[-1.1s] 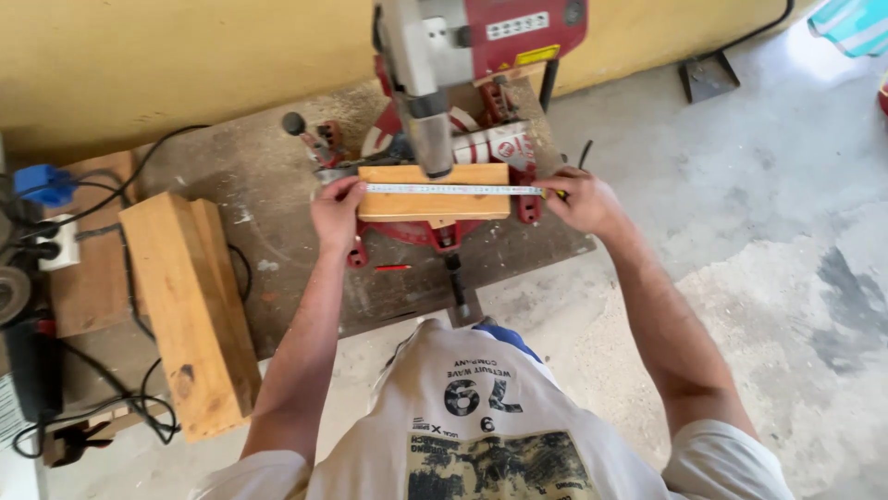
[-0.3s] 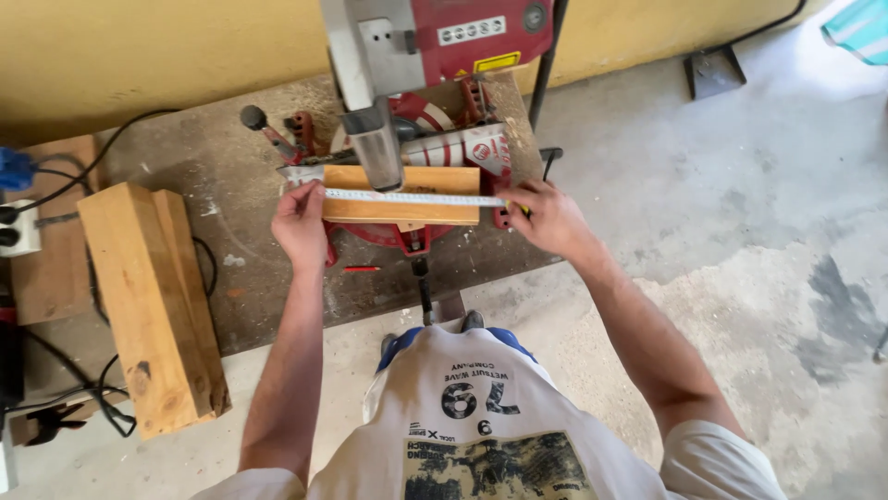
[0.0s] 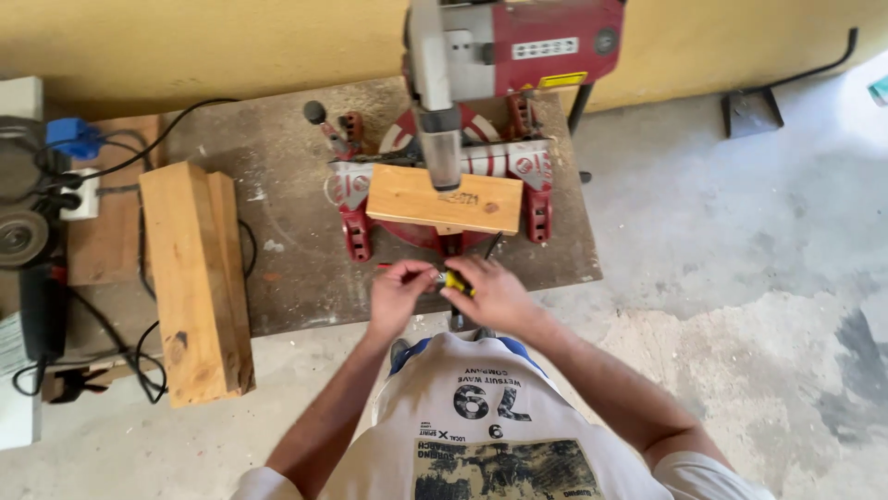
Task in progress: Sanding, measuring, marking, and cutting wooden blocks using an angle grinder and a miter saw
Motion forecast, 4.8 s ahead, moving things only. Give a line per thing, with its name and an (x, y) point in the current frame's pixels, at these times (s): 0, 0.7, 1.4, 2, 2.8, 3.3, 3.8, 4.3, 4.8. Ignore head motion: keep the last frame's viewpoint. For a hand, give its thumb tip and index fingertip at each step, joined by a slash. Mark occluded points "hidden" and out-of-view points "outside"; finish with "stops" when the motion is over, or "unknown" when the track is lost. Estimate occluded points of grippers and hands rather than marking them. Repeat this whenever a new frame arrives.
short stamped wooden block: (444, 200) (436, 201) (374, 266) (344, 272) (370, 327) (455, 375) (390, 472) outside outside
yellow and black tape measure: (454, 282) (329, 289) (314, 297) stops
left hand: (436, 273)/(433, 265) (342, 293)/(314, 262) (348, 296)/(322, 263) (274, 265)/(296, 264) (283, 335)/(271, 288) outside/(397, 452) outside/(316, 499) outside outside/(148, 484)
right hand: (445, 291)/(443, 263) (444, 242)/(461, 178) (402, 319)/(429, 246) (408, 316)/(419, 264) (453, 361)/(461, 331) (483, 398)/(460, 398) (467, 429)/(466, 397) (333, 464)/(334, 435) (168, 492)/(175, 497)

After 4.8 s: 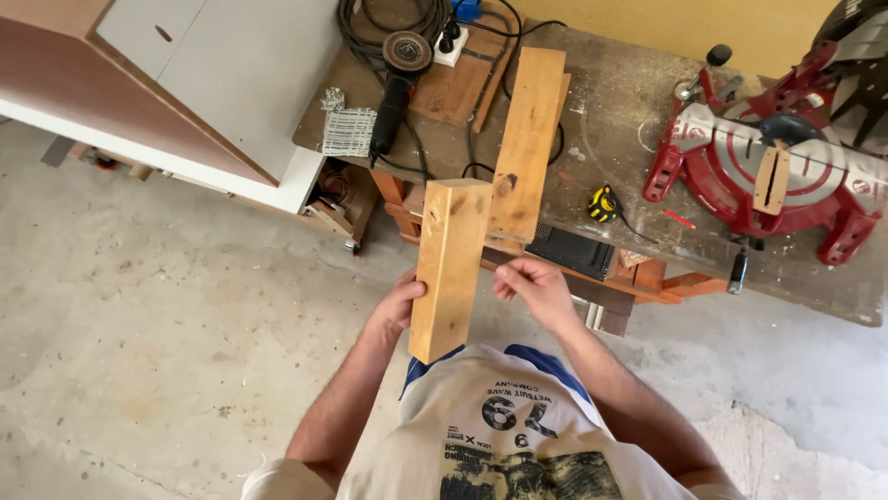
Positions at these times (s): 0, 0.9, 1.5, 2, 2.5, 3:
short stamped wooden block: (448, 268) (535, 188) (662, 22) (596, 38) (586, 29) (586, 26)
left hand: (431, 287)/(453, 265) (539, 229)/(493, 188) (522, 213)/(513, 229) (475, 197)/(470, 214) (485, 187)/(482, 191) (553, 173)/(513, 126)
right hand: (498, 271)/(496, 279) (510, 254)/(536, 217) (646, 69)/(673, 36) (591, 49)/(600, 38) (592, 70)/(611, 62) (598, 242)/(596, 249)

